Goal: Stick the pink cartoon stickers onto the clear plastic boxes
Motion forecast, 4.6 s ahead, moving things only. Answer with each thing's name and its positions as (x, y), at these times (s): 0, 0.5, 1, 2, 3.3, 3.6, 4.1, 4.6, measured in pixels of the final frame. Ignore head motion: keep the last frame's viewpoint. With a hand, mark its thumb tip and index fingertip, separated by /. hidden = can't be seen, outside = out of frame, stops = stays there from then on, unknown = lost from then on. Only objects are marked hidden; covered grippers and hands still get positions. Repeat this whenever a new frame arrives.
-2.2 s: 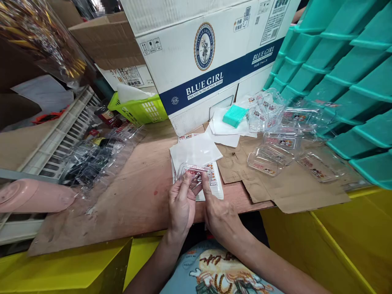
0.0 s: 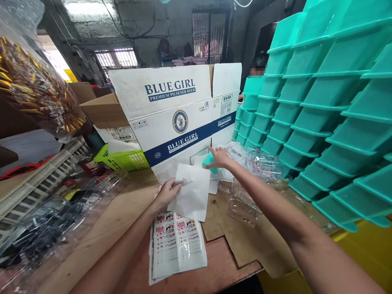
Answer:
white backing sheet: (192, 191) (207, 179) (200, 180) stops
small teal box: (210, 162) (208, 155) (207, 165) (201, 167) stops
pink cartoon sticker sheet: (178, 241) (178, 241) (178, 241) (168, 231) (149, 242) (79, 261) (172, 255) (183, 250)
left hand: (185, 184)/(185, 183) (198, 165)/(204, 162) (161, 225)/(164, 214) (151, 261)/(151, 246) (120, 241)/(124, 232) (34, 249)/(34, 243) (158, 231)/(162, 229) (163, 232)/(166, 230)
right hand: (203, 166)/(208, 148) (205, 162)/(212, 144) (201, 184)/(201, 171) (177, 271)/(176, 282) (136, 222)/(133, 199) (117, 214)/(117, 186) (161, 230)/(157, 226) (166, 219)/(166, 227)

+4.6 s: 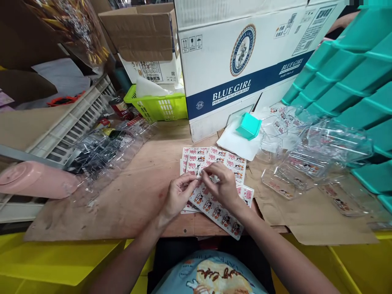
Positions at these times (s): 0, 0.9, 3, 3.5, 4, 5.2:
pink cartoon sticker: hidden (208, 169) (216, 179) (210, 182) (210, 185) (234, 195)
left hand: (199, 182)/(202, 181) (195, 179)/(194, 177) unknown
right hand: (204, 171)/(203, 178) (215, 164)/(214, 169) (210, 192)/(222, 168) (207, 194)/(219, 170) (205, 198)/(218, 173) (244, 199)/(241, 197)

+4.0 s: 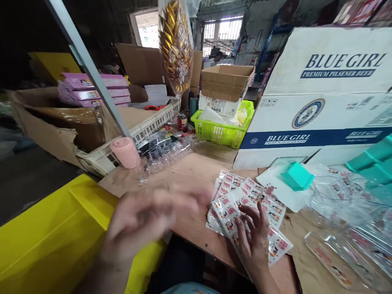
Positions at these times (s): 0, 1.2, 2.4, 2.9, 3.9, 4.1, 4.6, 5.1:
clear plastic box: hidden (204, 188) (249, 224) (251, 229) (253, 232) (252, 231) stops
pink cartoon sticker: (246, 212) (273, 230) (271, 232) (265, 228) (261, 229) (261, 229) (259, 227) (257, 227)
left hand: (160, 216)/(166, 202) (207, 204)/(205, 206) (238, 207)/(245, 208) (244, 209)/(249, 210) (247, 214)/(251, 216) (246, 214)/(250, 215) (245, 214)/(248, 214) (252, 223)/(251, 216)
right hand: (237, 221)/(258, 204) (285, 239)/(282, 235) (285, 242)/(285, 244) (284, 245)/(282, 245) (279, 241)/(274, 242) (278, 239)/(273, 241) (274, 238)/(270, 239) (269, 234)/(267, 237)

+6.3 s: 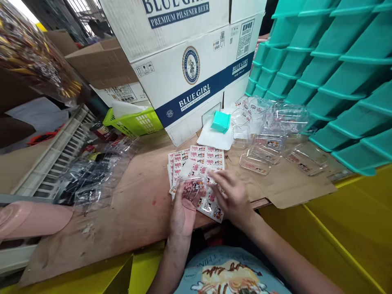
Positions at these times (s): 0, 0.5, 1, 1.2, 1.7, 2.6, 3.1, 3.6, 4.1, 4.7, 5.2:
pink cartoon sticker sheet: (199, 187) (205, 192) (205, 178) (211, 184) (202, 184) (198, 176) (198, 177) (165, 173) stops
clear plastic box: (196, 194) (234, 138) hidden hidden hidden hidden hidden hidden hidden hidden hidden
clear plastic box: hidden hidden hidden hidden hidden hidden hidden hidden hidden (87, 204) (142, 204)
pink cartoon sticker: (195, 192) (233, 138) hidden hidden hidden hidden hidden hidden hidden hidden hidden
pink cartoon sticker: hidden hidden hidden hidden hidden hidden (185, 192) (200, 166) (188, 175) (177, 180) (163, 178)
left hand: (183, 184)/(185, 180) (198, 176)/(195, 168) (195, 169)/(191, 165) (192, 171)/(192, 168) (180, 181)/(182, 178) (179, 198)/(181, 196) (184, 198)/(185, 194) (176, 187)/(175, 172) (185, 197)/(180, 176) (105, 196)/(108, 198) (144, 195)/(155, 196)
right hand: (209, 187)/(205, 177) (241, 146)/(247, 127) (219, 151)/(215, 134) (206, 165)/(201, 163) (187, 180)/(183, 180) (185, 196)/(178, 196) (187, 191)/(184, 194) (207, 159)/(207, 161) (199, 168)/(200, 169) (178, 198)/(180, 168) (158, 208)/(165, 156)

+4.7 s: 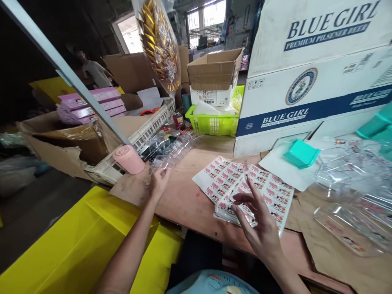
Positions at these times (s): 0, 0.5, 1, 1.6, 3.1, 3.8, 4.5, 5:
clear plastic box: (162, 167) (204, 191) (185, 175) (211, 184) (233, 198) (233, 197) (234, 198) (300, 200)
pink cartoon sticker: (243, 189) (228, 180) (231, 177) (230, 186) (238, 200) (237, 199) (235, 199) (300, 200)
left hand: (172, 168)/(172, 170) (209, 184)/(214, 190) (204, 186)/(199, 184) (212, 184)/(214, 178) (241, 206)/(237, 191) (240, 206)/(236, 191) (232, 197)/(232, 197) (246, 205)/(243, 191)
right hand: (237, 207)/(252, 181) (215, 203)/(236, 162) (224, 190)/(238, 162) (258, 218)/(239, 188) (266, 229)/(248, 209) (264, 226)/(245, 207) (249, 226)/(253, 202) (302, 207)/(324, 179)

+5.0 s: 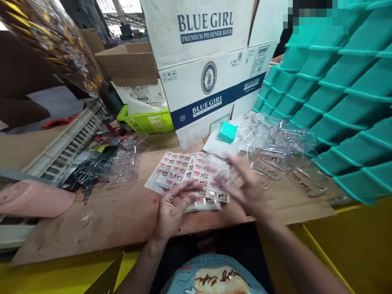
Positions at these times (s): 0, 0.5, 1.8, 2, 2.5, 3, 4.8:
pink cartoon sticker sheet: (171, 172) hidden (188, 180) (189, 179) (177, 171) stops
pink cartoon sticker: hidden hidden hidden (176, 178) (195, 159) (200, 173) (252, 135)
right hand: (224, 176)/(231, 149) (192, 169)/(192, 147) (175, 179)/(171, 175) (177, 179)/(173, 178) (202, 153)/(200, 156) (204, 179)/(199, 171) (246, 199)/(255, 144)

